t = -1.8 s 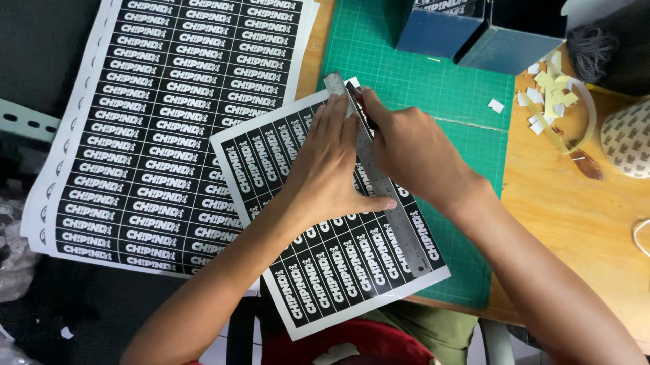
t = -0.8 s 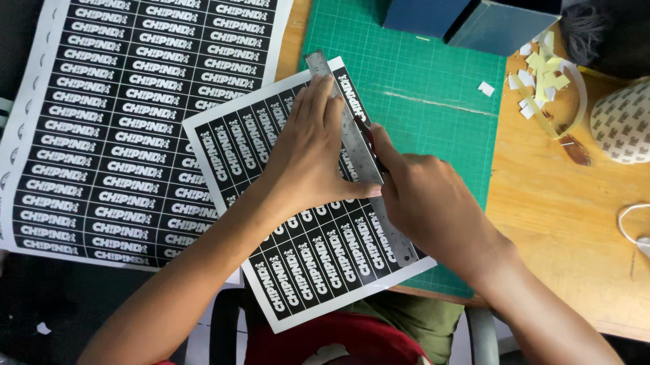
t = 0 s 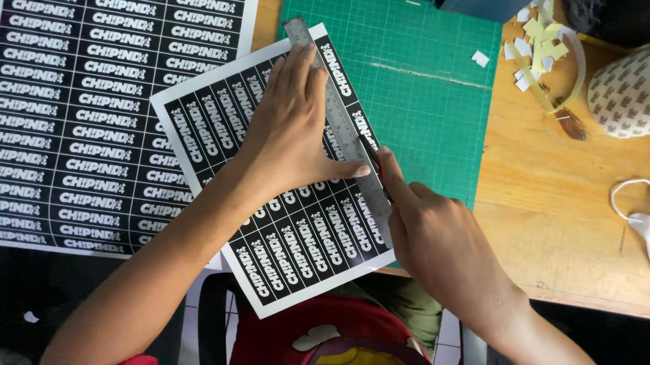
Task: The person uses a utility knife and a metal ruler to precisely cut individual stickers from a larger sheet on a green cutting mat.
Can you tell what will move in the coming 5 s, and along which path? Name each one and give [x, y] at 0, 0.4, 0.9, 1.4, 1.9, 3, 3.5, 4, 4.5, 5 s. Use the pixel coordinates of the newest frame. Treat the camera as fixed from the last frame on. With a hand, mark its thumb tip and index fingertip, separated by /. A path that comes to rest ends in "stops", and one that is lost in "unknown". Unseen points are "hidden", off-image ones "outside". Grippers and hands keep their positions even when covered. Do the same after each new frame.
red utility knife: [382, 170] [392, 197] [397, 212] [402, 224] [415, 260] [421, 259] [475, 222] [472, 219] [416, 234] [412, 236]
metal ruler: [348, 140] [347, 139] [352, 141] [352, 143] [352, 140] [353, 151] [358, 157] [354, 157] [348, 149] [349, 148]
small black-and-white sticker sheet: [287, 174] [286, 171] [282, 168] [281, 168] [280, 163] [289, 171] [288, 169] [288, 169] [287, 164] [285, 164]
left hand: [377, 176]/[321, 81] [372, 176]/[322, 79] [372, 180]/[324, 63] [374, 188]/[324, 62] [371, 185]/[321, 69] [396, 229]/[356, 145] stops
right hand: [396, 209]/[381, 152] [404, 235]/[391, 171] [413, 254]/[399, 195] [418, 271]/[406, 216] [436, 299]/[421, 248] [439, 298]/[427, 245] [470, 238]/[484, 190] [467, 237]/[479, 189] [427, 269]/[420, 213] [424, 272]/[414, 214]

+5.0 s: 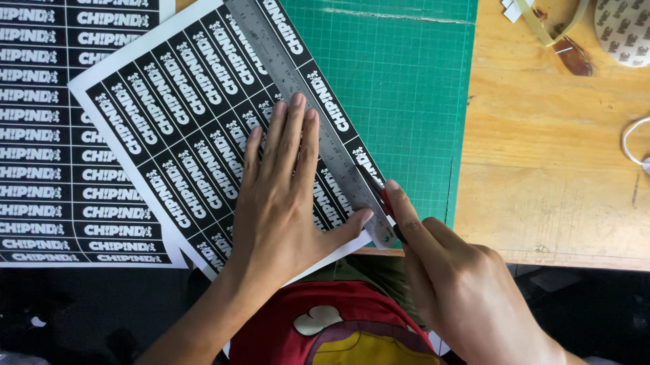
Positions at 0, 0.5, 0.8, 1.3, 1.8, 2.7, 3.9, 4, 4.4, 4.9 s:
red utility knife: [392, 213] [394, 211] [397, 208] [397, 205] [390, 214] [475, 148] [521, 78] stops
metal ruler: [312, 120] [313, 127] [317, 118] [321, 112] [315, 117] [317, 139] [333, 180] stops
small black-and-white sticker sheet: [242, 147] [240, 149] [241, 146] [240, 145] [242, 148] [248, 154] [263, 165] [257, 166] [270, 168] [271, 162]
left hand: [375, 208]/[313, 111] [372, 209]/[324, 114] [379, 217]/[326, 114] [381, 215]/[328, 111] [380, 217]/[329, 113] [363, 205]/[326, 134] [261, 27]/outside [256, 24]/outside outside outside
right hand: [408, 251]/[392, 189] [412, 251]/[391, 187] [413, 251]/[393, 188] [412, 252]/[392, 188] [409, 261]/[392, 203] [480, 175]/[470, 121] outside outside outside outside

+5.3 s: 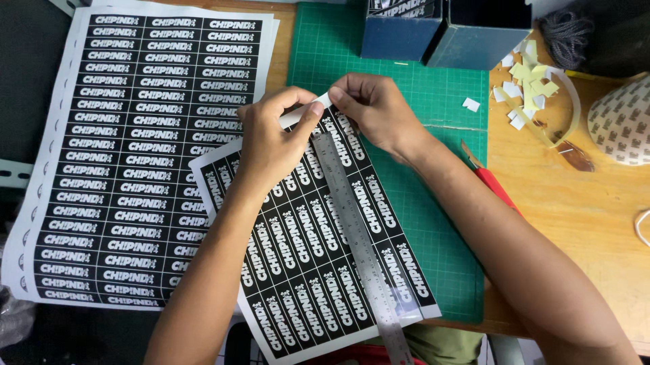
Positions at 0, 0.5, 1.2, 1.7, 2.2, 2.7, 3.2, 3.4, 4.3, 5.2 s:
metal ruler: [363, 253] [363, 253] [363, 253] [363, 253] [363, 253] [363, 253] [363, 253] [363, 253] [363, 253] [338, 250]
small black-and-white sticker sheet: [313, 235] [313, 238] [313, 240] [312, 240] [311, 233] [308, 231] [307, 233] [304, 232] stops
narrow sticker strip: hidden hidden hidden hidden hidden [373, 189] [371, 177] [378, 189] [397, 179] [386, 170]
left hand: [323, 106]/[322, 108] [320, 101]/[325, 107] [315, 99]/[323, 108] [326, 106]/[328, 115] [311, 98]/[311, 105] [307, 96]/[305, 102] [304, 94]/[302, 98] [298, 89]/[297, 95] [286, 76]/[282, 61] [316, 227]/[278, 140]
right hand: [331, 95]/[327, 106] [322, 94]/[321, 100] [322, 92]/[320, 99] [333, 101]/[330, 111] [334, 116]/[335, 116] [352, 146]/[350, 145] [358, 142]/[359, 142] [371, 188]/[373, 182] [392, 178]/[397, 189] [394, 157]/[382, 143]

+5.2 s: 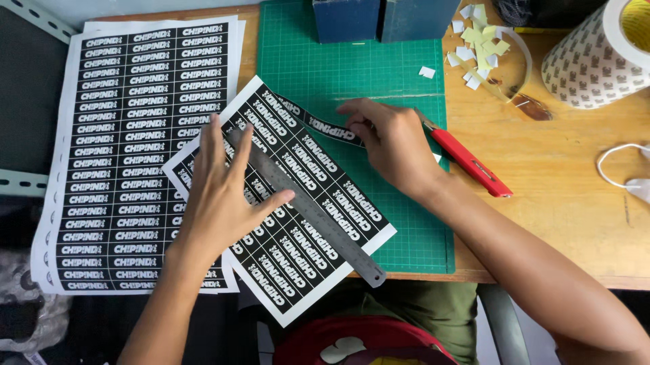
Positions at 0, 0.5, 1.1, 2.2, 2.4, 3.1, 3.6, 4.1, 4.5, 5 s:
red utility knife: [465, 159] [465, 159] [465, 159] [465, 159] [453, 156] [403, 106] [401, 128] [403, 121] stops
metal ruler: [305, 206] [287, 205] [259, 173] [339, 186] [344, 186] [348, 180] [357, 170] [359, 162] stops
small black-and-white sticker sheet: [279, 201] [223, 196] stops
narrow sticker strip: [348, 136] [329, 109] [304, 141] [256, 162] [260, 163] [260, 164] [267, 163] [271, 161] stops
left hand: [291, 195]/[247, 121] [252, 155]/[218, 113] [192, 102]/[162, 69] [342, 162]/[327, 130] [343, 160]/[329, 132] [352, 175]/[335, 132] [364, 187]/[345, 126] stops
right hand: [354, 123]/[340, 112] [365, 104]/[348, 85] [307, 173]/[300, 149] [415, 133]/[439, 123] [437, 177]/[463, 154] [392, 122]/[400, 96] [382, 147]/[392, 123] stops

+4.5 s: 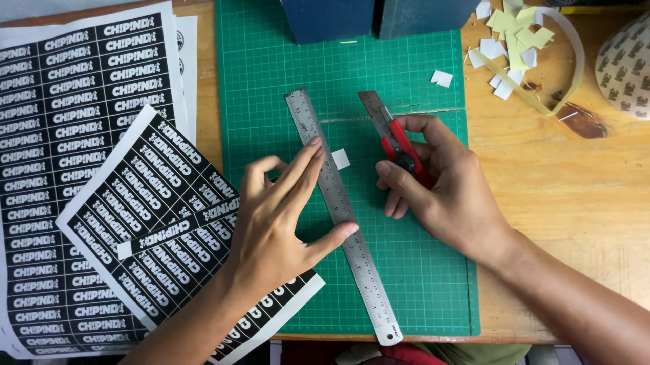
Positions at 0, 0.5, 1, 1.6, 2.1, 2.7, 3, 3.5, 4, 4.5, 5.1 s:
red utility knife: [402, 155] [401, 156] [398, 157] [356, 201] [338, 174] [356, 206] [444, 160] stops
metal ruler: [343, 216] [345, 215] [345, 216] [346, 214] [343, 213] [345, 213] [342, 223] [342, 227] [340, 229] [357, 205] [367, 183]
narrow sticker strip: [234, 205] [234, 205] [232, 205] [229, 204] [228, 203] [224, 203] [223, 203] [221, 204] [213, 209] [230, 189] [219, 185]
left hand: [358, 224]/[324, 150] [358, 223]/[324, 149] [359, 224]/[326, 151] [359, 219]/[330, 158] [351, 220]/[330, 157] [352, 215]/[327, 154] [328, 189]/[310, 178] [298, 178]/[308, 172] [270, 167]/[288, 148] [271, 200]/[268, 159] [248, 172]/[253, 161]
right hand: [381, 166]/[389, 137] [381, 168]/[389, 136] [383, 175]/[384, 125] [362, 217]/[354, 159] [359, 224]/[350, 165] [379, 245]/[363, 188] [451, 187]/[423, 129] [343, 160]/[347, 154] [502, 56]/[497, 39] [355, 214]/[357, 154] [367, 201]/[362, 150]

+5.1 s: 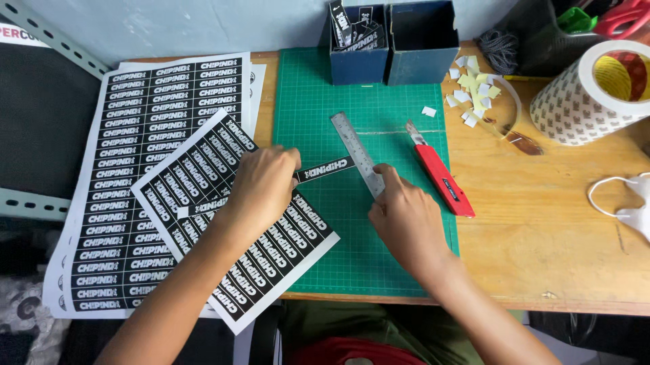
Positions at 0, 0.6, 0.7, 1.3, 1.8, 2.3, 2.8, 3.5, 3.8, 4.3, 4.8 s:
metal ruler: [381, 195] [384, 201] [382, 200] [403, 189] [399, 186] [346, 209] [327, 196] [326, 186] stops
narrow sticker strip: [267, 186] [263, 185] [263, 186] [286, 193] [356, 224] [342, 220] [339, 219] hidden hidden hidden hidden
left hand: [291, 178]/[295, 171] [296, 188]/[298, 170] [297, 188]/[300, 169] [308, 166]/[327, 150] [340, 180]/[318, 161] [319, 197]/[300, 165] [318, 188]/[301, 151] [323, 189]/[300, 145] stops
right hand: [380, 210]/[378, 170] [386, 204]/[392, 170] [381, 205]/[383, 185] [402, 200]/[405, 185] [399, 190]/[403, 168] [343, 212]/[339, 174] [335, 215]/[328, 180] stops

